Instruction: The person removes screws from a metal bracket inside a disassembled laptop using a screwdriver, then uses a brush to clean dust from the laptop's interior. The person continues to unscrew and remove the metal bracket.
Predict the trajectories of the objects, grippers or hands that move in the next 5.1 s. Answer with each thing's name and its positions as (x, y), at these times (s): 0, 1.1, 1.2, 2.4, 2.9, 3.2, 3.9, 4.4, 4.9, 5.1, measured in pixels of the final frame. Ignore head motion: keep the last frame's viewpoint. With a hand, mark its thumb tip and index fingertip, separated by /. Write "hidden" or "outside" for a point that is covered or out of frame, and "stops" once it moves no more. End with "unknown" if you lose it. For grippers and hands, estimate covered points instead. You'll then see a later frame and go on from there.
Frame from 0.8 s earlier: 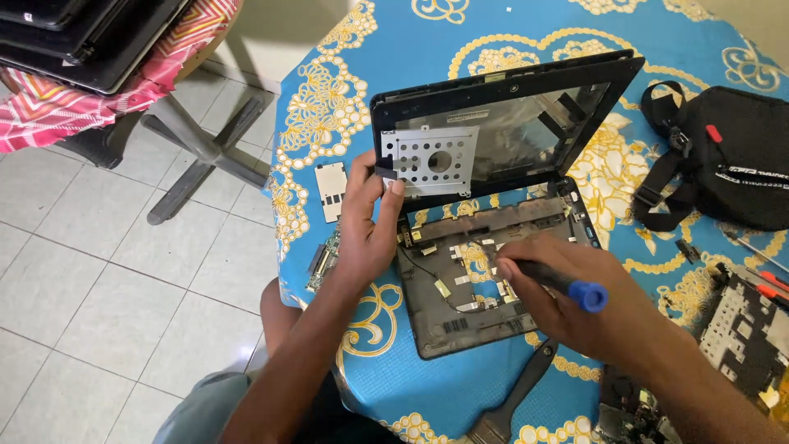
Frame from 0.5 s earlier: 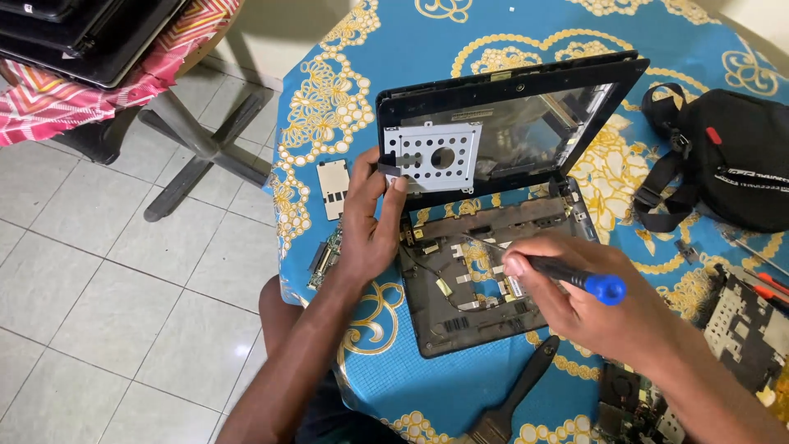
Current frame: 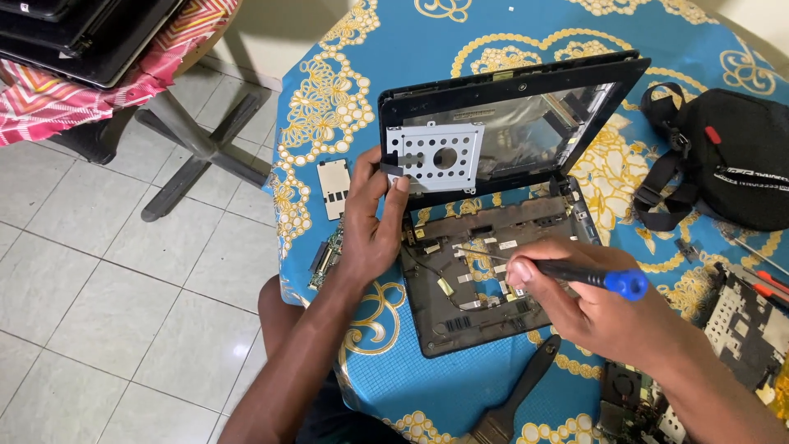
screwdriver with blue cap: (552, 268) outside outside (714, 247) (658, 270) (656, 286) (620, 291) (635, 289) (617, 274) (611, 294)
left hand: (401, 183)/(417, 183) (400, 183)/(381, 220) (403, 185)/(380, 221) (401, 188)/(377, 222) (402, 188)/(376, 221) (404, 187)/(383, 221) stops
right hand: (522, 275)/(513, 271) (781, 342)/(779, 335) outside/(780, 302) (677, 240)/(661, 244) (617, 269)/(622, 261) (614, 281)/(613, 263) (584, 288)/(586, 268) (602, 287)/(594, 282) (583, 268)/(586, 266) (578, 286)/(574, 279)

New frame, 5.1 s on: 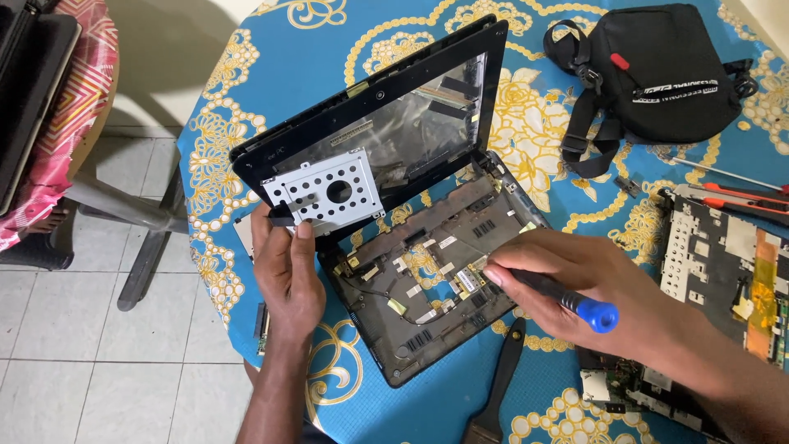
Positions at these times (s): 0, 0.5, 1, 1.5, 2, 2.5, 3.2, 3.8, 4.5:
screwdriver with blue cap: (533, 280) (540, 276) (510, 281) (517, 266) (532, 257) (704, 288) (635, 343) (588, 337) (579, 328)
black-handled brush: (498, 387) (498, 387) (498, 387) (498, 387) (498, 387) (498, 387) (498, 387) (498, 387) (470, 414)
left hand: (300, 229)/(303, 262) (302, 228)/(304, 262) (303, 229)/(302, 262) (304, 228)/(304, 262) (304, 229)/(301, 264) (302, 228)/(288, 272) (300, 227)/(297, 264) (300, 227)/(302, 259) (297, 233)/(316, 227)
right hand: (500, 281)/(494, 274) (509, 278)/(505, 273) (476, 287)/(472, 281) (484, 277)/(478, 272) (501, 276)/(484, 259) (647, 311)/(684, 343) (626, 373)/(613, 367) (602, 356)/(579, 345) (525, 386)/(518, 374)

